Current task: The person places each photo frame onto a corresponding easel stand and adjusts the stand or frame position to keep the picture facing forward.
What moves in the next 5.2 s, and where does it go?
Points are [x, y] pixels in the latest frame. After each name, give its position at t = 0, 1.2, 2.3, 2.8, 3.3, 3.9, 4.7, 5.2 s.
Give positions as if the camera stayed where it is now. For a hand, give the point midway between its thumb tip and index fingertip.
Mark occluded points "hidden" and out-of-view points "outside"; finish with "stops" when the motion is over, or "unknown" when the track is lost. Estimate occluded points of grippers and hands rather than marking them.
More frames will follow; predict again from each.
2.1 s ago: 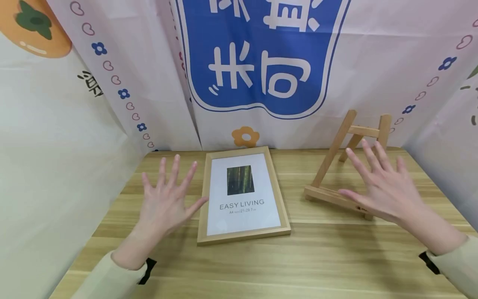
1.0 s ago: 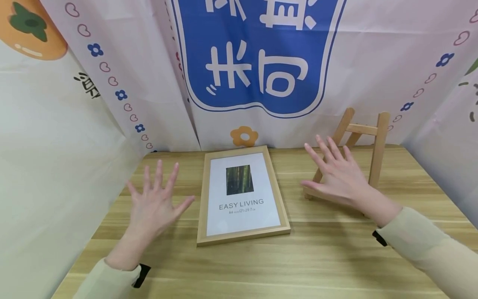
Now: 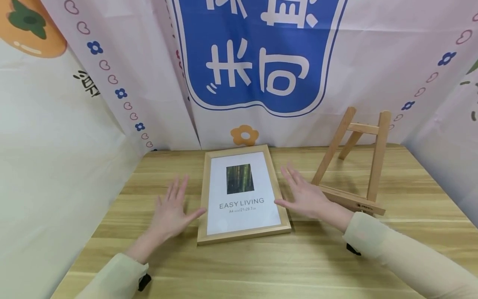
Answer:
wooden photo frame with bamboo print: [241, 193] [241, 193] [242, 193] [241, 192] [241, 192] [241, 191] [237, 176] [241, 159]
left hand: [190, 192] [198, 199] [199, 202] [200, 203] [199, 204] [198, 205] [190, 191] [192, 185]
right hand: [271, 183] [268, 192] [270, 195] [270, 195] [270, 195] [270, 193] [271, 181] [282, 168]

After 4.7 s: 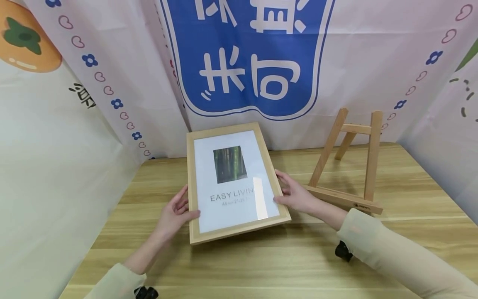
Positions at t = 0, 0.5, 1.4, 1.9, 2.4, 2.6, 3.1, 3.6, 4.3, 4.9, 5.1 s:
wooden photo frame with bamboo print: [233, 180] [236, 164] [263, 142] [291, 134] [321, 125] [332, 122] [350, 121] [359, 129] [359, 133] stops
left hand: [187, 197] [189, 191] [212, 174] [236, 162] [259, 151] [268, 147] [285, 142] [294, 144] [296, 148] stops
right hand: [268, 184] [277, 171] [311, 164] [338, 163] [368, 159] [379, 158] [393, 158] [399, 164] stops

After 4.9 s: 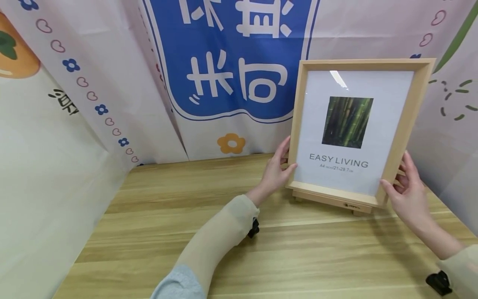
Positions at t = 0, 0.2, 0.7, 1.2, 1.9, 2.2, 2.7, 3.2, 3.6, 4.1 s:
wooden photo frame with bamboo print: [347, 134] [346, 134] [346, 134] [346, 134] [329, 133] [314, 133] [297, 133] [282, 134] [273, 133] [269, 134]
small wooden easel stand: [332, 201] [332, 201] [331, 201] [331, 201] [318, 200] [306, 199] [294, 198] [282, 198] [275, 198] [272, 198]
left hand: [287, 151] [286, 153] [284, 173] [285, 176] [273, 177] [263, 178] [250, 181] [238, 183] [231, 183] [228, 184]
right hand: [385, 165] [386, 167] [369, 185] [366, 189] [352, 186] [341, 182] [327, 179] [314, 177] [305, 176] [303, 175]

